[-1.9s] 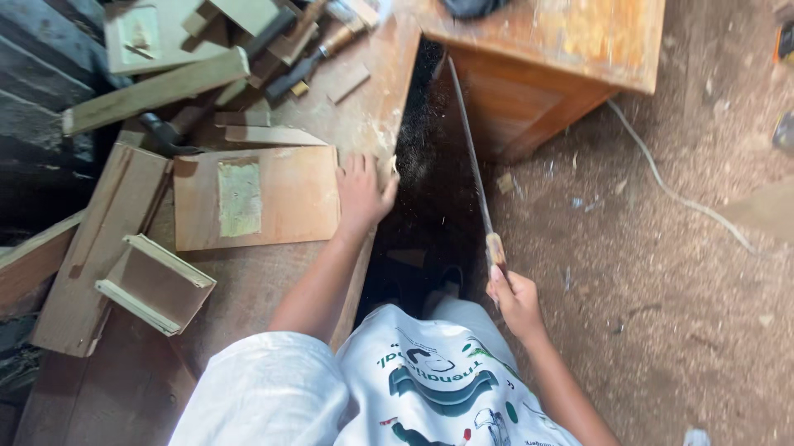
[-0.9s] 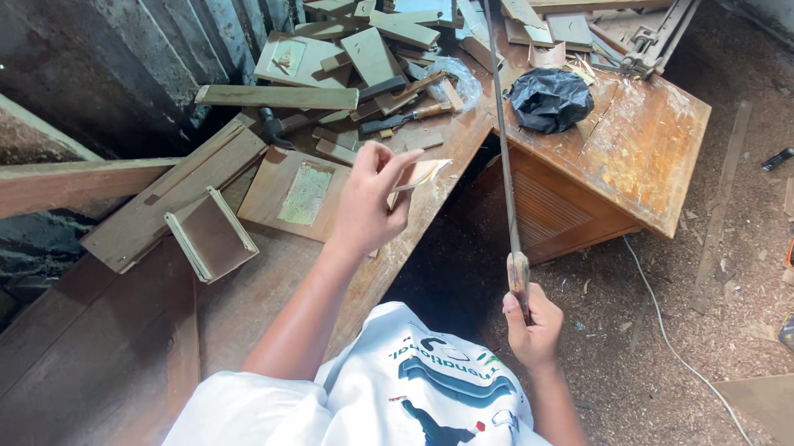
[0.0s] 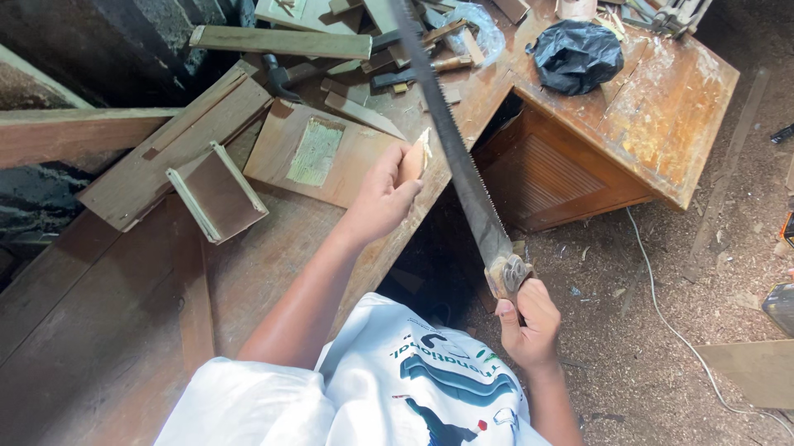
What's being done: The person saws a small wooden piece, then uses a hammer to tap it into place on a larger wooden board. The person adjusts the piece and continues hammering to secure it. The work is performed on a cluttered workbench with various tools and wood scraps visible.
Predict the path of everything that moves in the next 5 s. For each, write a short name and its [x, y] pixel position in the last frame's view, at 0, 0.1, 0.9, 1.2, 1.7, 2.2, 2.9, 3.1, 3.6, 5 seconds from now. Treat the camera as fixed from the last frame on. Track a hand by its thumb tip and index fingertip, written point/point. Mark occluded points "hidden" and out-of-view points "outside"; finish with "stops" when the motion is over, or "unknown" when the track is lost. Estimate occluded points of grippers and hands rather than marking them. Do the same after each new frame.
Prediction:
hand saw with wooden handle: [464, 167] [433, 171] [432, 140] [509, 142] [485, 175] [485, 173] [486, 168] [488, 165] [479, 164] [471, 165]
small pointed plywood piece: [416, 160] [412, 184] [423, 184] [414, 152] [382, 158] [365, 127] [328, 100] [324, 125] [346, 112] [341, 128]
left hand: [419, 182]/[421, 163] [420, 189]/[426, 173] [428, 200]/[432, 185] [422, 181]/[415, 162] [362, 137]/[393, 124] [363, 132]/[354, 117] [307, 104]/[298, 110] [321, 146]/[308, 146] [352, 134]/[331, 117] [347, 148]/[335, 137]
right hand: [499, 296]/[500, 302] [494, 298]/[499, 296] [492, 253]/[509, 258] [522, 233]/[534, 259] [503, 266]/[493, 291] [491, 275]/[483, 299] [493, 267]/[483, 291] [493, 263]/[484, 288] [492, 262]/[485, 287] [485, 253]/[483, 279]

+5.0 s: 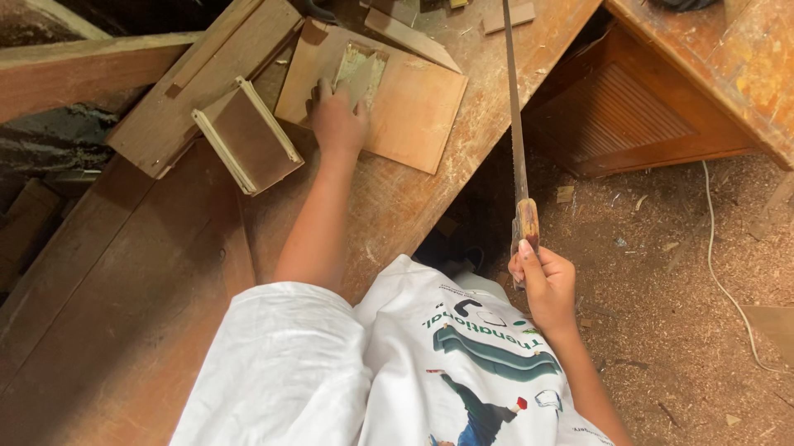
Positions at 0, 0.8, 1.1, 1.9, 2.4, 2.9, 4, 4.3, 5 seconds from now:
hand saw with wooden handle: [517, 136] [512, 130] [511, 126] [509, 122] [527, 82] [485, 43] [502, 102] stops
small pointed plywood piece: [357, 78] [358, 79] [358, 78] [354, 75] [360, 97] [360, 97] [388, 205] [394, 198] [376, 196]
rectangular wooden board with pale patch: [375, 97] [375, 97] [375, 97] [375, 97] [375, 97] [397, 132] [413, 238] [406, 229] [406, 229]
left hand: [364, 102]/[349, 88] [364, 99]/[341, 82] [360, 103]/[343, 93] [362, 101]/[340, 90] [395, 133]/[340, 107] [445, 189]/[426, 140] [375, 229]/[384, 209] [380, 222]/[384, 201] [359, 215]/[353, 188]
right hand: [524, 245]/[518, 273] [523, 245]/[514, 272] [522, 241]/[513, 269] [519, 240]/[511, 267] [538, 188]/[549, 208] [526, 134]/[542, 139] outside outside outside

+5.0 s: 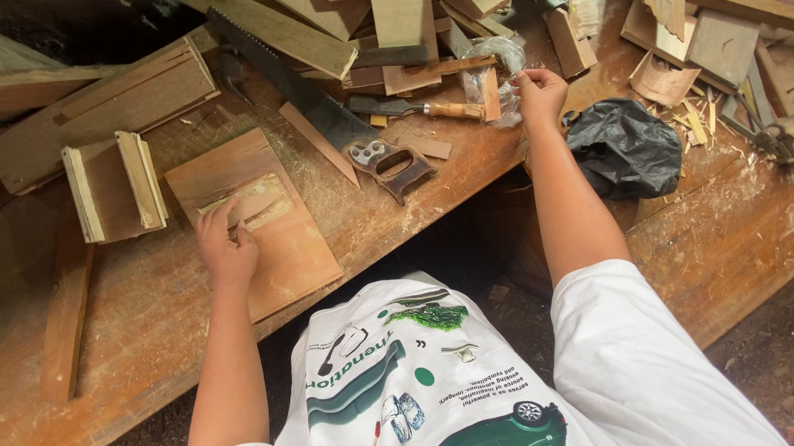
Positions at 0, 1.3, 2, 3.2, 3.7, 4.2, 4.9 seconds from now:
small pointed plywood piece: [253, 207] [303, 259] stops
claw hammer with wooden handle: [236, 74] [236, 74] [236, 74] [236, 74] [236, 74] [236, 74] [404, 13]
rectangular wooden board with pale patch: [254, 224] [254, 224] [254, 224] [254, 224] [254, 224] [254, 224] [324, 155]
small clear plastic bag: [499, 74] [529, 121] [508, 108] [534, 102] [548, 48] stops
left hand: [239, 225]/[234, 198] [515, 128]/[513, 124] [415, 176]/[413, 172] [527, 105]/[525, 102] [464, 80]/[464, 80] [261, 176]/[263, 170] [281, 188]/[277, 176]
right hand: [515, 75]/[515, 78] [523, 120]/[522, 112] [513, 119]/[518, 110] [526, 113]/[533, 108] [471, 101]/[477, 99] [405, 98]/[408, 92] [455, 36]/[459, 2]

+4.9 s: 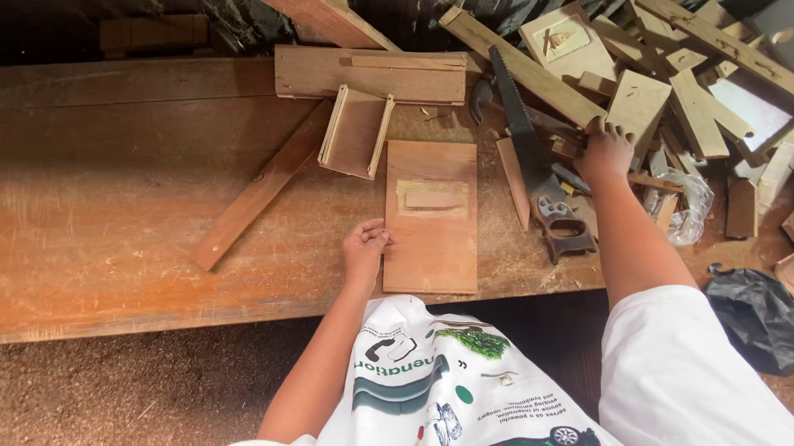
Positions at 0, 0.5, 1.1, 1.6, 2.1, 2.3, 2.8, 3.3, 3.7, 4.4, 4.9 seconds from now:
small pointed plywood piece: [432, 198] [432, 198] [468, 208] [487, 212] [511, 212] [516, 219] [507, 225] [510, 224] [510, 224] [520, 222] [511, 223]
claw hammer with wooden handle: [546, 126] [587, 156] [632, 154] [741, 212] [720, 195] [708, 187] [677, 212] [627, 235] [592, 244] [568, 245] [558, 242]
rectangular wooden board with pale patch: [431, 217] [458, 236] stops
left hand: [385, 233]/[384, 221] [431, 215]/[437, 205] [446, 216]/[454, 210] [443, 215]/[453, 208] [450, 228]/[448, 213] [454, 232]/[450, 225] [451, 233]/[451, 227] [427, 206]/[434, 192] [455, 219]/[462, 208] [461, 223]/[466, 214] [462, 224]/[463, 220]
right hand: [578, 153]/[592, 128] [616, 179]/[637, 173] [666, 194]/[672, 170] [732, 228]/[747, 216] [619, 168]/[628, 173] [630, 176]/[629, 183] [567, 259]/[559, 269] [537, 304]/[535, 303] [536, 318]/[534, 323] [533, 329]/[536, 340] [532, 328]/[532, 332]

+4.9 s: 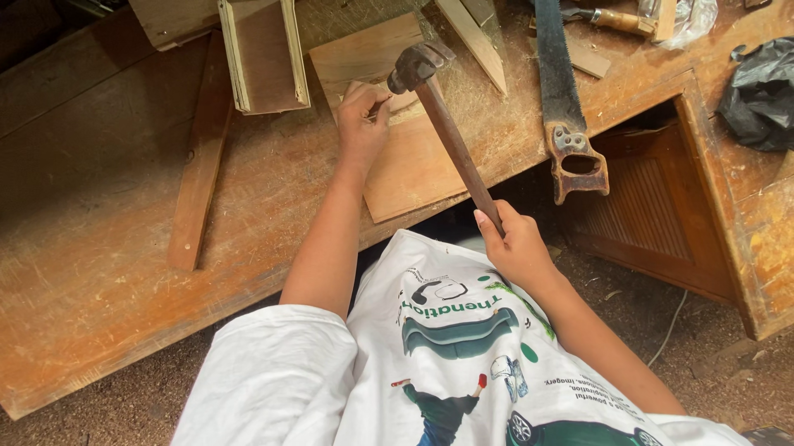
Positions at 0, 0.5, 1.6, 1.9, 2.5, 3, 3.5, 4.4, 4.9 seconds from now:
small pointed plywood piece: [397, 103] [385, 109] [386, 107] [392, 104] [390, 91] [380, 93] [374, 84] [369, 90] [381, 124]
claw hammer with wooden handle: [444, 126] [431, 141] [454, 147] [448, 134] [445, 120] [439, 124] [436, 89] [437, 104] [451, 142]
small metal nail: hidden hidden [394, 108] [397, 103] [402, 93] [402, 93] [402, 93] [402, 93] [395, 103]
left hand: [390, 102]/[388, 97] [391, 105]/[391, 103] [391, 112]/[387, 97] [395, 118]/[387, 96] [397, 117]/[391, 102] [393, 113]/[387, 99] [390, 111]/[386, 97] [389, 105]/[385, 97] [381, 115]/[376, 100]
right hand: [477, 218]/[481, 220] [474, 221]/[481, 217] [472, 214]/[479, 218] [473, 199]/[478, 222] [481, 190]/[481, 223] [474, 187]/[475, 222] [470, 139]/[476, 184] [483, 154]/[488, 200] [484, 218]/[487, 252]

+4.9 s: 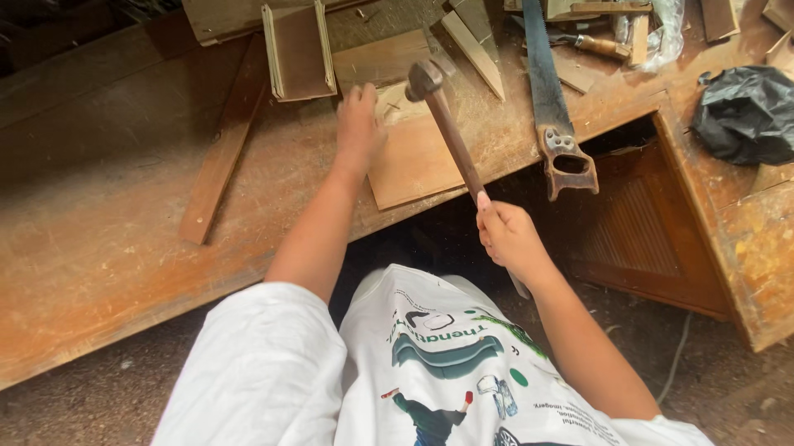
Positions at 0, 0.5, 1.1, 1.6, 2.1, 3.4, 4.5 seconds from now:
small pointed plywood piece: [395, 111] [375, 142] [381, 142] [374, 144] [379, 144] [309, 154] [322, 148]
claw hammer with wooden handle: [450, 134] [427, 190] [428, 184] [428, 192] [434, 181] [374, 192] [390, 195]
small metal nail: [393, 107] [392, 126] [390, 150] [382, 152] [390, 152] hidden hidden
left hand: [381, 118]/[377, 103] [381, 167]/[376, 169] [384, 169]/[380, 170] [382, 165]/[379, 173] [383, 169]/[373, 165] [323, 174]/[316, 180] [332, 160]/[322, 165]
right hand: [483, 202]/[487, 233] [453, 244]/[466, 271] [455, 246]/[464, 266] [459, 247]/[472, 269] [459, 240]/[469, 265] [404, 244]/[420, 263] [427, 248]/[436, 267]

